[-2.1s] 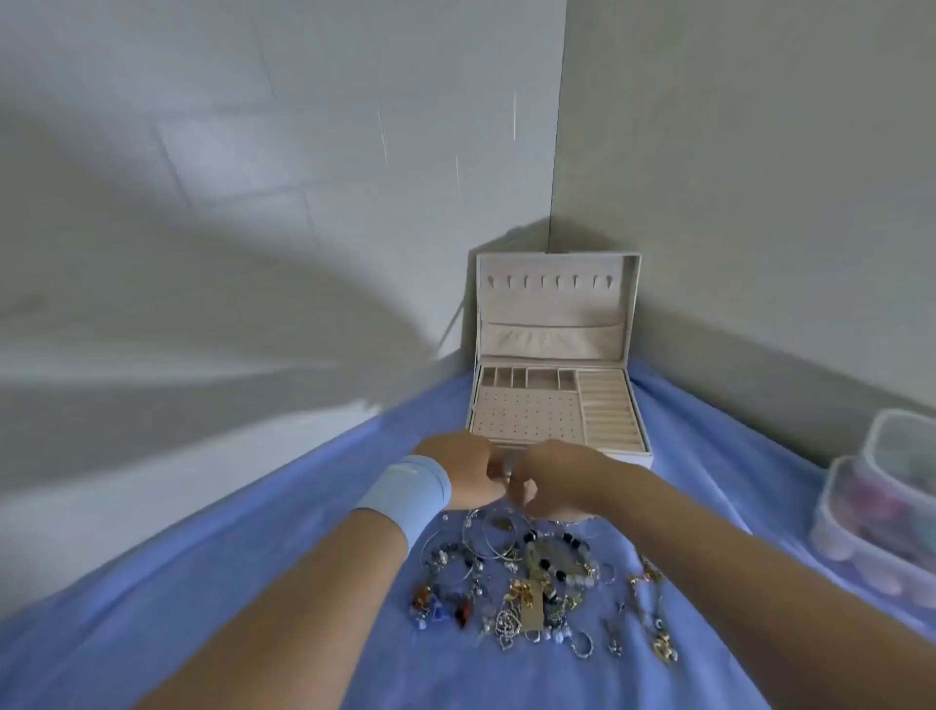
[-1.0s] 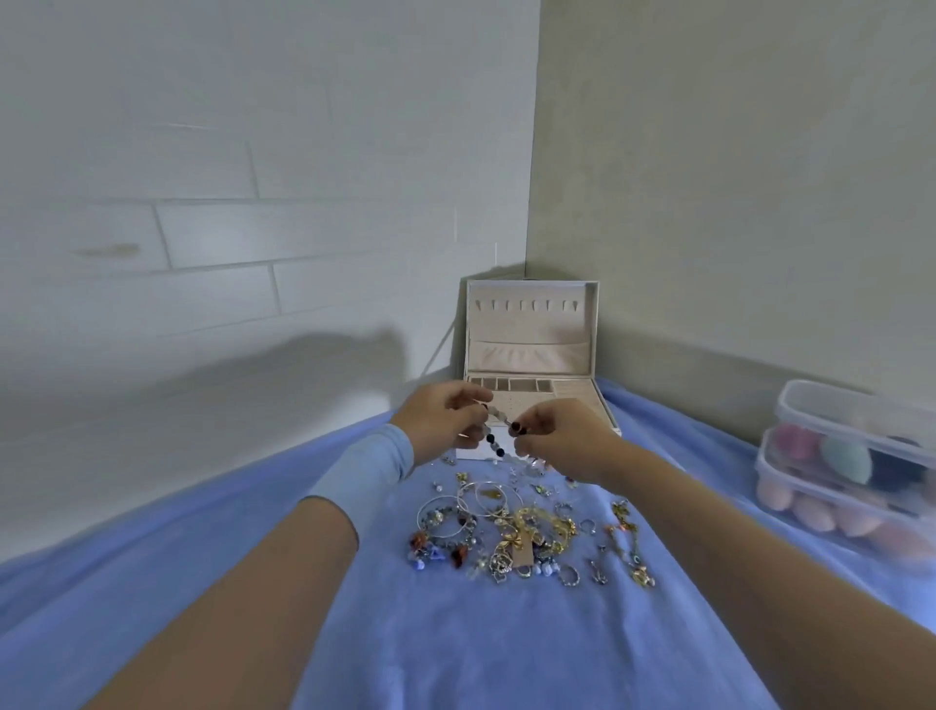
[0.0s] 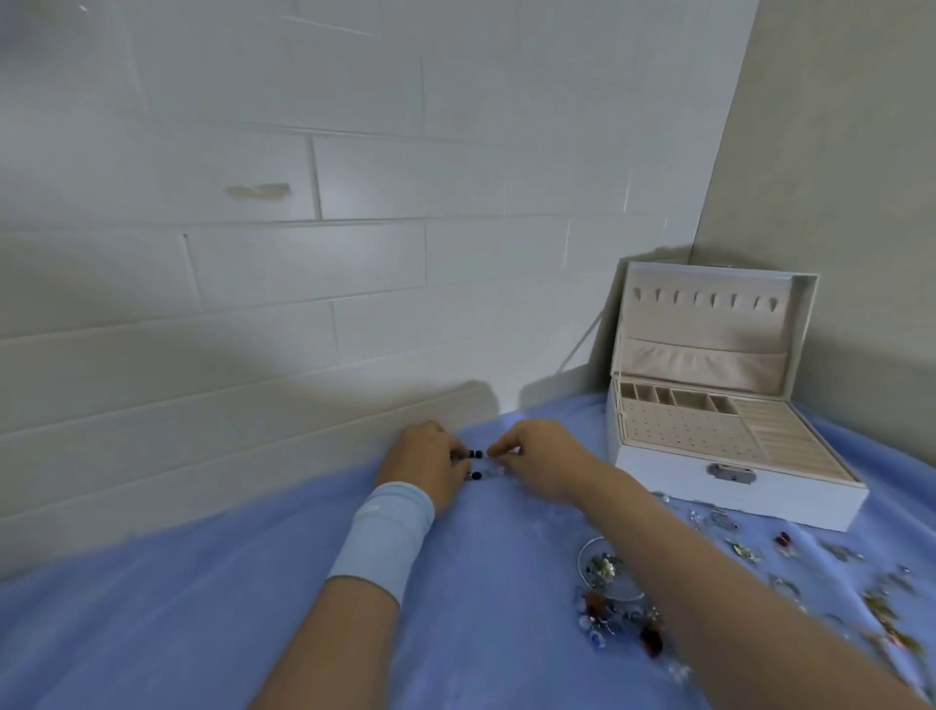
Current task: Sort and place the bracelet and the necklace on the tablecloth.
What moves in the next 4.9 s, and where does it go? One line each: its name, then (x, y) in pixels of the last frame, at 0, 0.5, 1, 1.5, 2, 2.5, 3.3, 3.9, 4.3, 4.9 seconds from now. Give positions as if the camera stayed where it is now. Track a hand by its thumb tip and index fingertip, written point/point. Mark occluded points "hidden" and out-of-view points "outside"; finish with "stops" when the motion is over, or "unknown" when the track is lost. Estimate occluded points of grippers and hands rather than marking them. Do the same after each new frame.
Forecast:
black and clear beaded bracelet: (480, 464) (450, 465) stops
thin silver bangle: (611, 568) (611, 568) (609, 557) (552, 490) (510, 483) (440, 508) (444, 518) stops
gray beaded bracelet: (621, 584) (621, 584) (621, 584) (555, 516) (554, 535) (554, 535) (560, 542) (520, 470) (518, 480) (518, 480)
thin silver bangle: (663, 551) (663, 551) (663, 551) (663, 551) (663, 551) hidden hidden hidden hidden (679, 562)
left hand: (465, 457)/(467, 455) (589, 510)/(585, 514) (589, 513)/(590, 521) (535, 458)/(550, 457) (487, 450)/(502, 456) (431, 477)/(444, 471) (491, 455)/(494, 458) (493, 474)/(492, 456) (511, 451)/(514, 426) (661, 537)/(651, 526)
right hand: (502, 453)/(491, 452) (607, 522)/(596, 516) (612, 517)/(622, 528) (560, 475)/(559, 465) (570, 526)/(565, 487) (468, 498)/(470, 502) (534, 524)/(527, 516) (528, 461)/(523, 446) (539, 451)/(522, 435) (678, 543)/(677, 542)

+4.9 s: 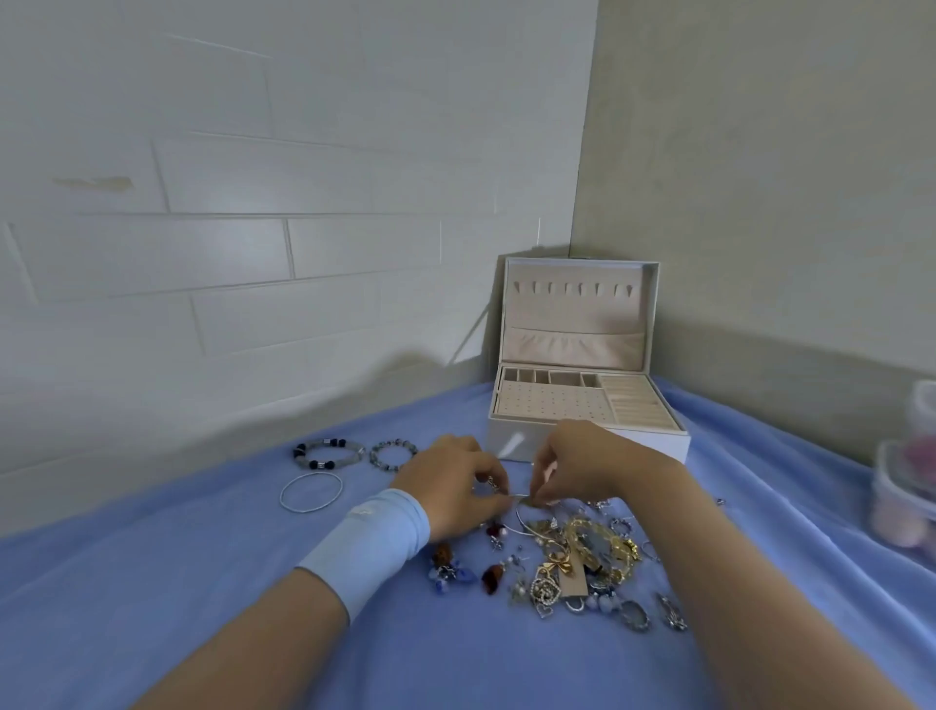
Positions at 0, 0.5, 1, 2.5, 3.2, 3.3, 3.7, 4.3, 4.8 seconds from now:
thin silver bangle: (535, 517) (473, 449) (382, 497) hidden hidden hidden (377, 495) stops
thin silver bangle: (546, 526) (546, 526) hidden (495, 467) (289, 548) (285, 546) (278, 546) (268, 546) (268, 546)
yellow beaded bracelet: (600, 549) (600, 549) (600, 549) (600, 549) (600, 549) (600, 549) (600, 549) (600, 549) (555, 492)
left hand: (515, 494)/(511, 487) (462, 424)/(470, 426) (388, 507)/(378, 472) (474, 451)/(484, 434) (310, 545)/(310, 512) (306, 569)/(307, 513) (347, 521)/(343, 474) (565, 516)/(555, 530) (551, 475)/(544, 460)
right hand: (535, 500)/(533, 498) (490, 428)/(496, 433) (411, 475)/(406, 487) (508, 435)/(502, 440) (322, 528)/(340, 536) (315, 522)/(333, 531) (373, 483)/(360, 499) (595, 507)/(565, 526) (566, 451)/(537, 435)

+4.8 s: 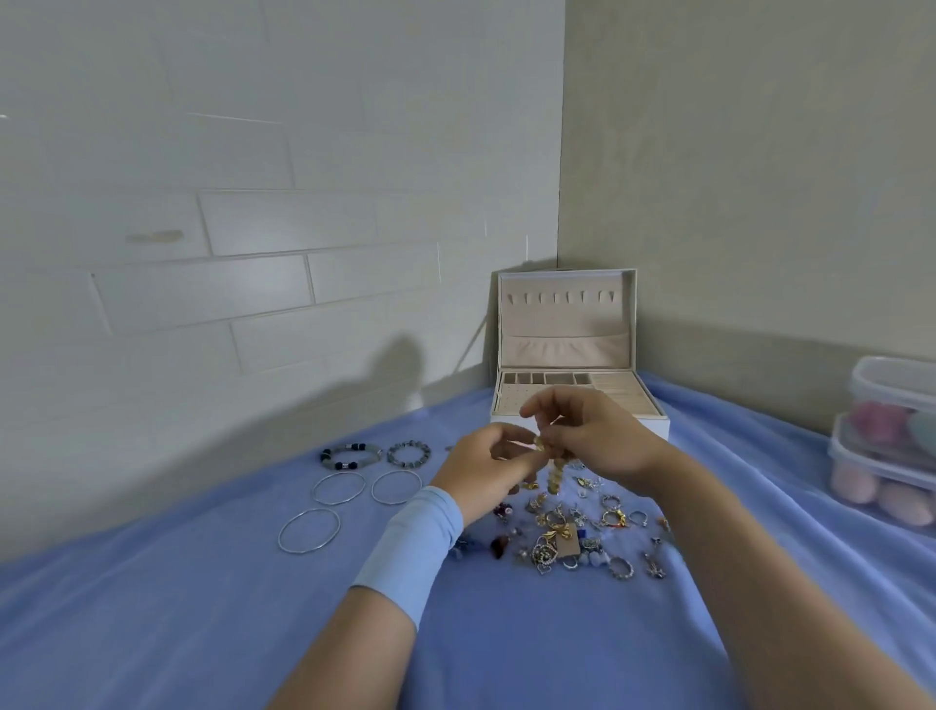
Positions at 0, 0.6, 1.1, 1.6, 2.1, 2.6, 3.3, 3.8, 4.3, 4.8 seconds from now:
yellow beaded bracelet: (546, 468) (391, 521) (381, 532) stops
silver chain with pendant: hidden hidden hidden hidden (427, 427) (345, 446) (237, 576) (280, 527) stops
fine gold necklace: hidden hidden hidden hidden hidden hidden hidden hidden (502, 472) (488, 421)
left hand: (541, 454)/(536, 444) (379, 498)/(379, 494) (373, 520)/(369, 498) (435, 447)/(450, 443) (436, 412)/(441, 426) (341, 449)/(345, 469) (233, 523)/(238, 519) (407, 436)/(414, 437) (474, 468)/(479, 469) (494, 435)/(498, 425)
right hand: (554, 435)/(528, 422) (404, 505)/(401, 492) (401, 481)/(391, 489) (473, 445)/(460, 448) (455, 412)/(453, 424) (396, 436)/(405, 458) (365, 580)/(361, 578) (489, 433)/(477, 439) (508, 464)/(490, 457) (488, 424)/(496, 427)

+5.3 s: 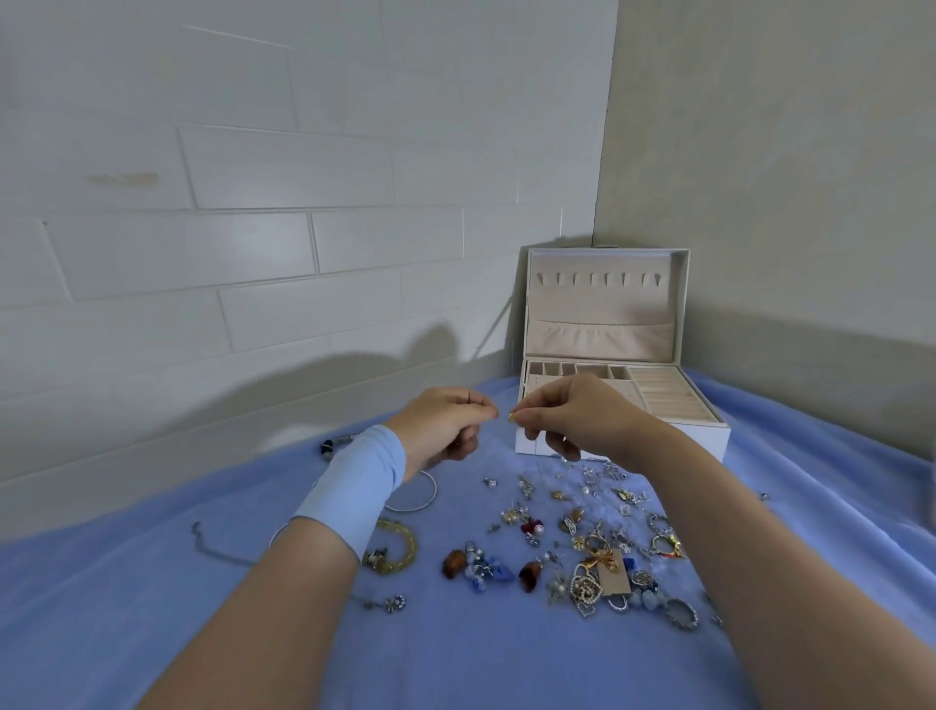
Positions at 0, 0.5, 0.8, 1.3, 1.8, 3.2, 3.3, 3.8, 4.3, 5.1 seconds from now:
fine gold necklace: (505, 420) (503, 428) (511, 408) (506, 390) (425, 419) (218, 593) stops
left hand: (492, 412)/(496, 417) (479, 409)/(486, 418) (475, 408)/(489, 419) (492, 378)/(500, 396) (397, 370)/(414, 386) (417, 459)/(431, 449) (485, 463)/(498, 451) (657, 536)/(663, 538) (670, 532)/(682, 530) (649, 512)/(653, 496)
right hand: (519, 416)/(517, 425) (518, 434)/(519, 450) (526, 387)/(520, 411) (510, 370)/(524, 401) (475, 452)/(475, 470) (493, 507)/(482, 509) (566, 497)/(550, 498) (683, 533)/(673, 529) (701, 506)/(695, 502) (664, 507)/(656, 509)

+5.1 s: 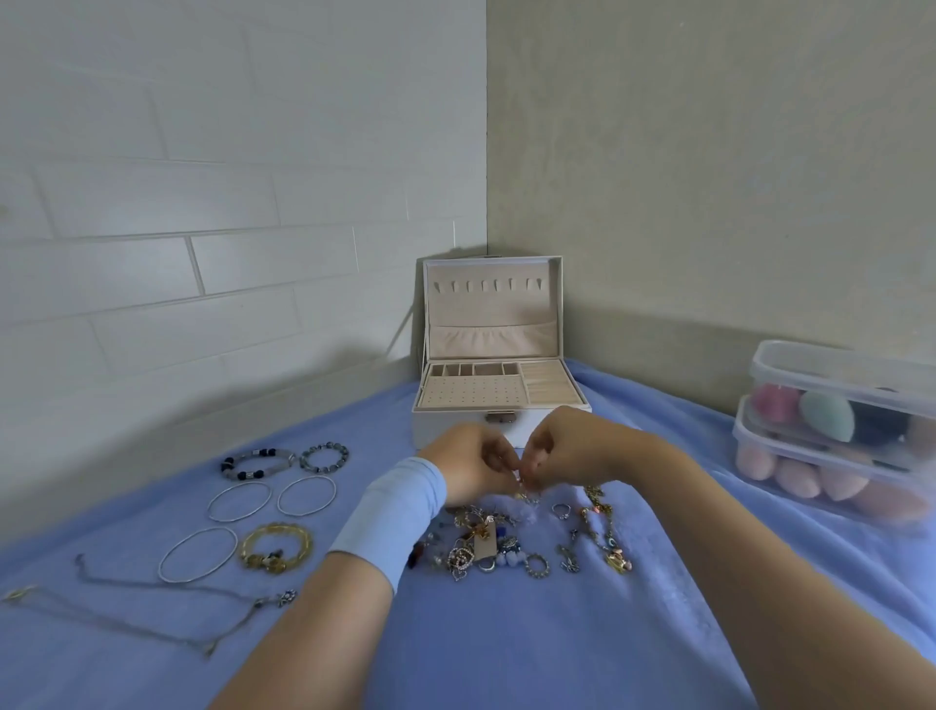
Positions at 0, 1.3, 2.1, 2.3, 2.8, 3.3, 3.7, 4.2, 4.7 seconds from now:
small silver ring: hidden hidden (530, 503) (532, 510) (444, 437) (417, 461) stops
wide silver ring: (535, 565) (535, 565) (535, 565) (535, 565) (535, 565) (535, 565) (535, 565) (533, 560) (436, 439)
left hand: (517, 486)/(519, 472) (402, 496)/(404, 491) (508, 478)/(516, 475) (508, 469)/(515, 463) (438, 423)/(441, 421) (384, 457)/(398, 448) (453, 461)/(460, 461) (545, 551)/(542, 547) (426, 429)/(430, 430)
right hand: (530, 480)/(525, 483) (430, 474)/(420, 481) (527, 504)/(539, 495) (526, 509)/(529, 499) (455, 426)/(451, 442) (416, 447)/(416, 455) (476, 452)/(463, 457) (541, 504)/(534, 514) (443, 440)/(445, 439)

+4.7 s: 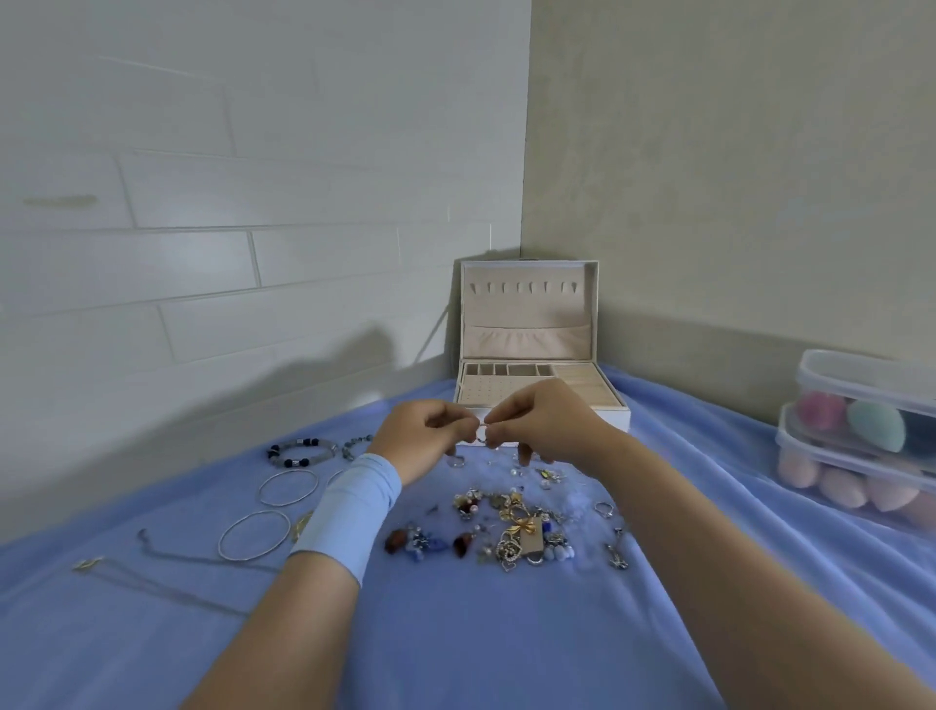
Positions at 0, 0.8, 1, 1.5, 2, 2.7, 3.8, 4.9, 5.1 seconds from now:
gold bow-shaped ring: (525, 524) (525, 524) (525, 524) (525, 524) (461, 444) (449, 474) hidden hidden hidden
thin silver ring: (604, 509) (604, 509) (604, 509) (604, 509) hidden hidden hidden (590, 470) (546, 430)
left hand: (472, 424)/(475, 425) (429, 463)/(430, 458) (431, 468)/(430, 462) (463, 453)/(467, 454) (463, 441)/(461, 436) (427, 476)/(432, 470) (471, 496)/(477, 497) (610, 479)/(588, 464) (552, 447)/(539, 436)
right hand: (489, 435)/(490, 434) (451, 468)/(445, 458) (450, 452)/(440, 446) (487, 515)/(499, 503) (465, 447)/(463, 451) (446, 468)/(448, 468) (503, 481)/(489, 484) (588, 474)/(588, 483) (554, 442)/(552, 443)

